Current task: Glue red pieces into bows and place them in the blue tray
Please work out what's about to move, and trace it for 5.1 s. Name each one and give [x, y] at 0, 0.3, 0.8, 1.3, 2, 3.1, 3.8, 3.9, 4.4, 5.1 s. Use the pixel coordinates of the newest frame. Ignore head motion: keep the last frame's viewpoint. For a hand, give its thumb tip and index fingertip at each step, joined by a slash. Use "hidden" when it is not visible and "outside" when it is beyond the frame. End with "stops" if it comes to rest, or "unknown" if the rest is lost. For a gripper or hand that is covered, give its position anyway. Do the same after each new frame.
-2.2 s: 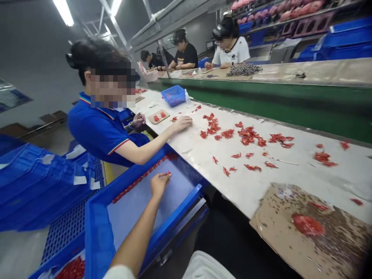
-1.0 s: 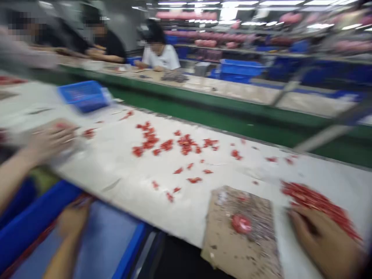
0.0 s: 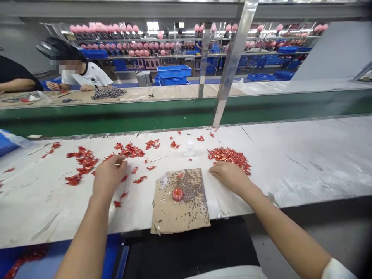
red plastic bow: hidden [111, 207] [145, 250] [141, 242] [163, 248] [157, 239] [149, 239] [155, 237] [170, 236] [165, 242]
small red plastic piece: hidden hidden [177, 197] [173, 207] [163, 250] [186, 236] [199, 232] [199, 229] [188, 243] [190, 251]
left hand: [126, 163]/[126, 161] [105, 205]/[103, 198] [137, 249]/[142, 239] [134, 244]/[141, 231] [162, 240]/[171, 229] [155, 237]/[156, 229] [141, 236]/[146, 228] [149, 239]/[153, 229] [166, 239]/[166, 233] [161, 244]/[160, 238]
right hand: [214, 172]/[214, 177] [210, 176]/[207, 177] [178, 191]/[175, 195] [179, 207]/[174, 209] [167, 245]/[162, 249] [187, 229]/[184, 231] [199, 221]/[196, 226] [199, 220]/[197, 224] [190, 237]/[187, 239] [191, 242]/[188, 243]

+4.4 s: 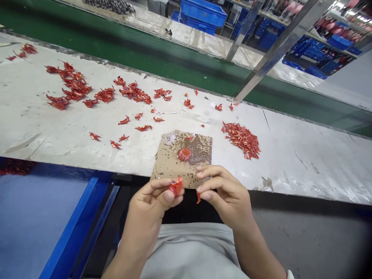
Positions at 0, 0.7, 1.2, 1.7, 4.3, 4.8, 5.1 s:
red plastic bow: [176, 187] [167, 190] [190, 205] [189, 211] hidden hidden hidden
small red plastic piece: [198, 198] [197, 204] [195, 203] [190, 212] hidden hidden hidden
left hand: [174, 188]/[170, 183] [164, 191]/[161, 186] [189, 203]/[192, 194] [189, 211]/[189, 202] unknown
right hand: [201, 193]/[198, 194] [198, 197]/[196, 197] [199, 211]/[195, 209] [193, 210]/[190, 209] unknown

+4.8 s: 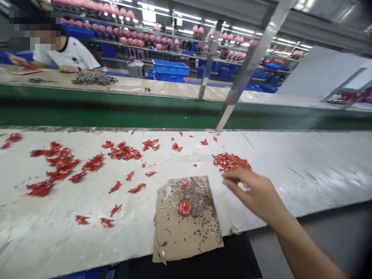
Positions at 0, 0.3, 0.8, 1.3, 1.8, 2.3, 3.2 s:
red plastic bow: hidden hidden [91, 167] [96, 167] [79, 176] outside outside
small red plastic piece: hidden hidden hidden hidden [210, 209] [187, 216] outside
right hand: [226, 188]/[222, 187] [223, 170]/[221, 175] [225, 185]/[222, 191] [230, 191]/[225, 193] [216, 207]/[211, 206] [190, 212]/[186, 216] outside

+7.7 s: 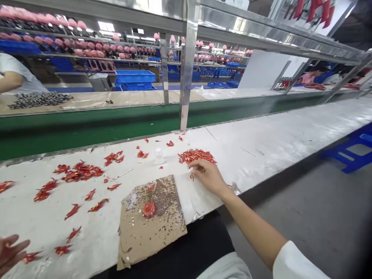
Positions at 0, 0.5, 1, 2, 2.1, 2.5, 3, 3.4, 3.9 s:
red plastic bow: hidden hidden outside outside [102, 278] [111, 269] [96, 268] [130, 258] [136, 264]
small red plastic piece: hidden hidden hidden [147, 214] [147, 212] [148, 211] [145, 217] [128, 258] [135, 265]
right hand: [194, 170]/[189, 166] [194, 200]/[192, 198] [198, 201]/[194, 203] [151, 211]/[147, 212] [150, 209]/[147, 211] [151, 209]/[148, 211] [152, 216]/[146, 217] [132, 255]/[128, 260] [134, 257]/[134, 260]

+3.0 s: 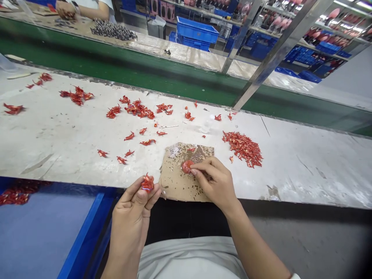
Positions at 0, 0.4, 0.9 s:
red plastic bow: [148, 183] [181, 191] [183, 198]
small red plastic piece: [190, 167] [185, 191] [186, 198]
left hand: [146, 185]/[143, 178] [178, 191]/[180, 182] [182, 195]/[185, 187]
right hand: [196, 170]/[190, 168] [189, 190]/[185, 192] [186, 192]/[184, 194]

